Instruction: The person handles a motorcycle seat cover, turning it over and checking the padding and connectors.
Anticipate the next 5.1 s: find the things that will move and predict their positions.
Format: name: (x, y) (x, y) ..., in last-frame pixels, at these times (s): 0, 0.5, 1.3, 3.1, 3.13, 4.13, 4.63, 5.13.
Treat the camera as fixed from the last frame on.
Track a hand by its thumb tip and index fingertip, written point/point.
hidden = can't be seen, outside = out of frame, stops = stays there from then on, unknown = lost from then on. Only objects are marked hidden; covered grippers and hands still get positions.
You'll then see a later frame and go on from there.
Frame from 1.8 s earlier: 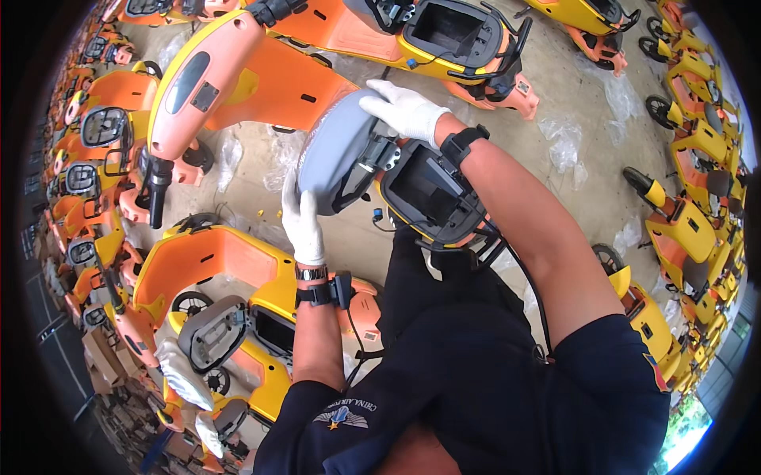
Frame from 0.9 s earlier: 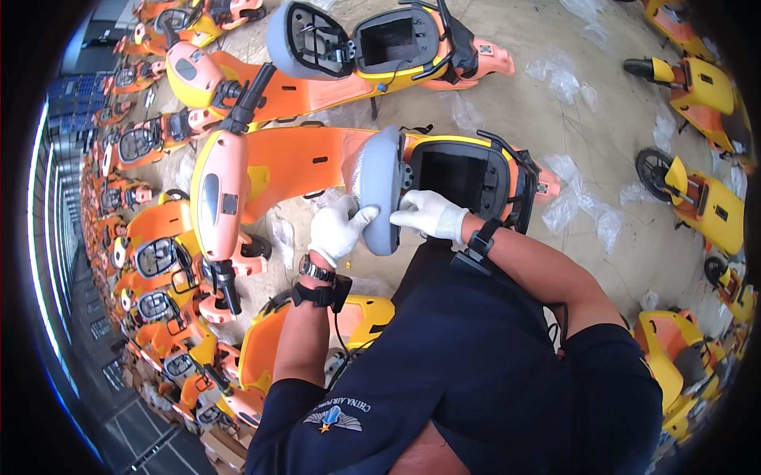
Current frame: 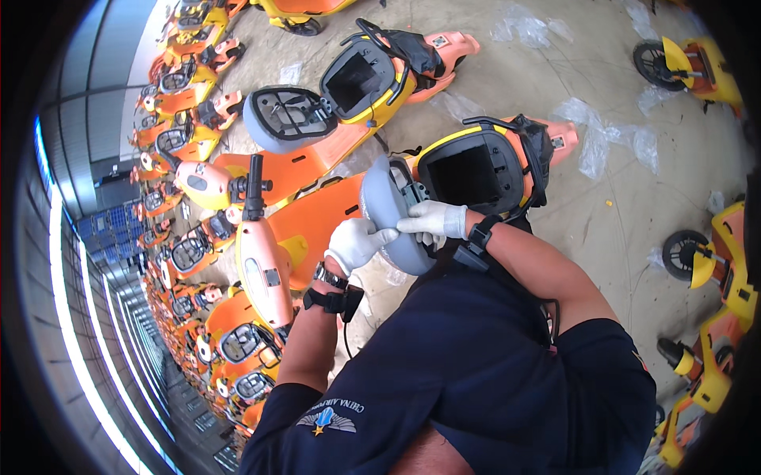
gray and silver seat cover: (383, 208) (389, 203) (403, 205) (418, 212) (418, 214) (425, 207) (424, 201) (432, 206)
gray hinged scooter seat: (398, 209) (401, 206) (406, 206) (417, 204) (418, 205) (424, 199) (422, 197) (431, 202)
left hand: (397, 234)/(375, 242) (402, 231)/(385, 243) (391, 211)/(393, 194) (420, 214)/(438, 203) (417, 213)/(436, 204) (424, 207)/(445, 193) (412, 217)/(423, 210) (422, 214)/(427, 209)
right hand: (398, 226)/(409, 235) (408, 227)/(428, 231) (418, 247)/(441, 236) (423, 227)/(436, 230) (422, 229)/(435, 231) (425, 228)/(441, 238) (419, 235)/(439, 240) (431, 244)/(442, 249)

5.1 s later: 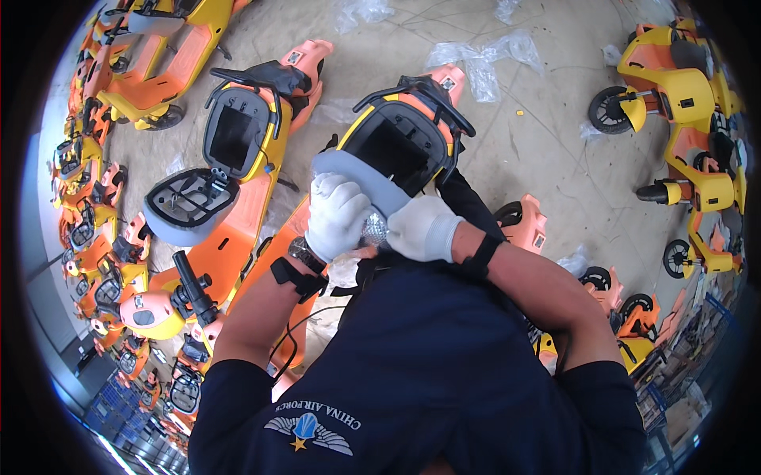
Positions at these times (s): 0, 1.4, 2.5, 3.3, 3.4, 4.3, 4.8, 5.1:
gray and silver seat cover: (370, 202) (357, 204) (383, 197) (358, 191) (353, 193) (367, 211) (358, 212) (355, 215)
gray hinged scooter seat: (366, 198) (354, 201) (377, 191) (362, 189) (359, 189) (367, 209) (358, 210) (355, 212)
left hand: (366, 215)/(368, 206) (344, 221)/(355, 205) (370, 192)/(368, 155) (386, 192)/(341, 162) (358, 189)/(331, 158) (337, 176)/(340, 164) (330, 183)/(335, 172) (333, 178)/(336, 172)
right hand: (393, 238)/(406, 237) (386, 244)/(395, 241) (371, 180)/(395, 161) (380, 204)/(406, 191) (379, 204)/(406, 192) (379, 182)/(377, 183) (366, 170)/(369, 175) (346, 181)/(350, 193)

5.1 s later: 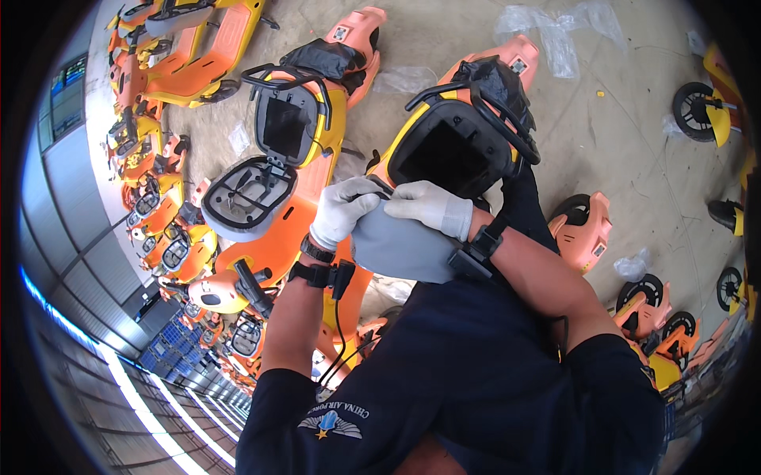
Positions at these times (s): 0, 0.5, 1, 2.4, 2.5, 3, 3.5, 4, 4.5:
gray and silver seat cover: (400, 241) (399, 237) (410, 243) (421, 238) (423, 231) (421, 211) (421, 215) (411, 216) (413, 222)
gray hinged scooter seat: (400, 237) (396, 237) (407, 236) (407, 220) (408, 213) (409, 196) (411, 195) (399, 198) (405, 210)
left hand: (378, 201)/(383, 193) (388, 191)/(383, 200) (387, 189)/(379, 186) (417, 267)/(416, 259) (424, 268)/(429, 254) (447, 254)/(446, 248) (456, 253)/(455, 249) (444, 255)/(449, 254) (440, 264)/(439, 269)
right hand: (391, 207)/(397, 215) (394, 183)/(395, 194) (444, 234)/(446, 241) (462, 229)/(456, 230) (460, 225)/(453, 225) (474, 196)/(468, 196) (481, 232)/(480, 219) (459, 253)/(460, 247) (453, 266)/(456, 262)

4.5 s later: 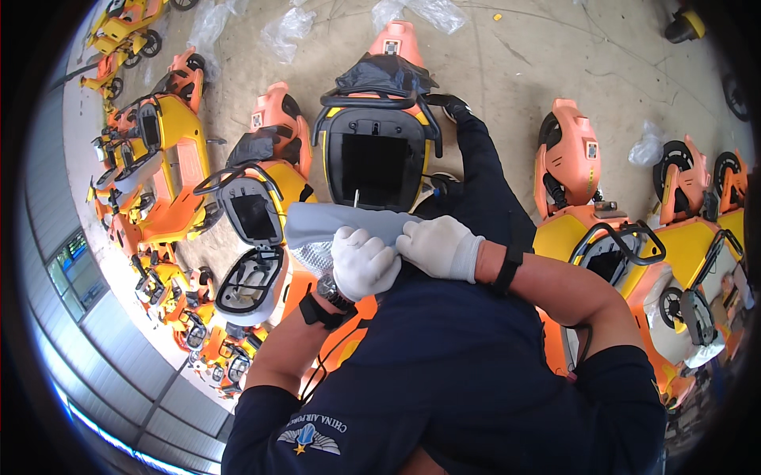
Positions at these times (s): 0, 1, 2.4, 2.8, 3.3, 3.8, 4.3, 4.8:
gray and silver seat cover: (344, 232) (361, 207) (380, 152) (382, 164) (383, 156) (384, 154) (386, 163) (376, 184)
gray hinged scooter seat: (352, 228) (368, 201) (384, 173) stops
left hand: (393, 256)/(388, 260) (376, 199)/(353, 176) (402, 214)/(402, 212) (413, 199)/(419, 195) (402, 180)/(409, 183) (401, 172)/(395, 161) (415, 197)/(411, 189) (392, 215)/(393, 219)
right hand: (414, 252)/(415, 247) (415, 191)/(419, 182) (413, 121)/(415, 115) (347, 171)/(336, 173) (349, 174)/(342, 182) (350, 178)/(340, 186) (346, 175)/(337, 180) (370, 220)/(369, 213)

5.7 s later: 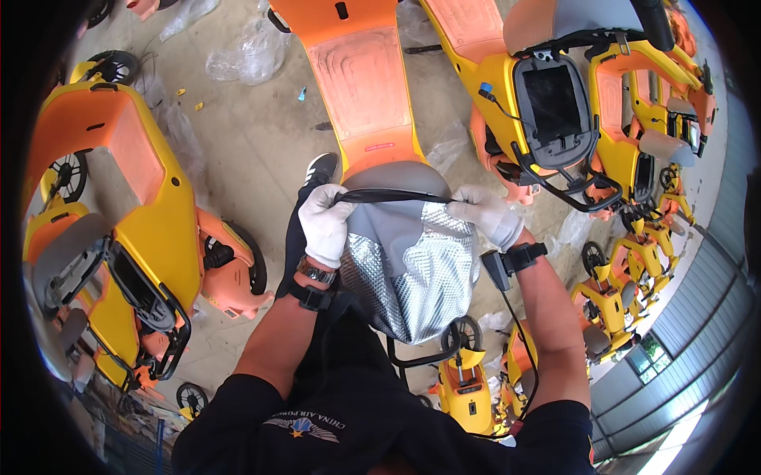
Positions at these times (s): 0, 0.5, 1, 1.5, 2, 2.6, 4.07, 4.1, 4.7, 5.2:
gray and silver seat cover: (407, 264) (398, 246) (399, 246) (401, 246) (401, 247) (399, 250) (403, 254) (403, 255) (397, 254) (400, 249)
left hand: (355, 199)/(351, 196) (354, 176)/(345, 190) (345, 175)/(342, 189) (349, 168)/(342, 186) (349, 172)/(339, 189) (347, 178)/(339, 189) (373, 175)/(371, 169) (373, 174)/(370, 169) (371, 165)/(370, 162) (370, 167)/(369, 163)
right hand: (451, 208)/(457, 214) (438, 172)/(446, 181) (431, 168)/(433, 179) (429, 168)/(436, 173) (420, 184)/(424, 180) (407, 179)/(407, 175) (401, 167)/(401, 162) (402, 166)/(401, 159) (404, 162)/(403, 157) (418, 169)/(419, 166)

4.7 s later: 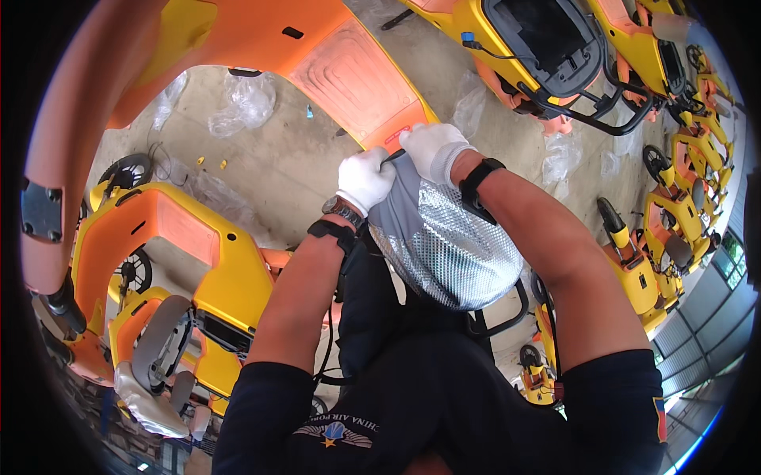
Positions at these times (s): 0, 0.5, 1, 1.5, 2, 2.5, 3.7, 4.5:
left hand: (389, 164)/(387, 161) (391, 164)/(390, 159) (392, 157)/(402, 147) (394, 161)/(402, 154) (395, 158)/(398, 154) (408, 156)/(412, 153) (409, 154)/(411, 150) (382, 171)/(382, 169)
right hand: (418, 149)/(416, 144) (435, 149)/(436, 144) (468, 165)/(475, 160) (467, 120)/(469, 117) (471, 169)/(468, 161) (466, 161)/(467, 158) (460, 166)/(462, 161) (466, 152)/(466, 149)

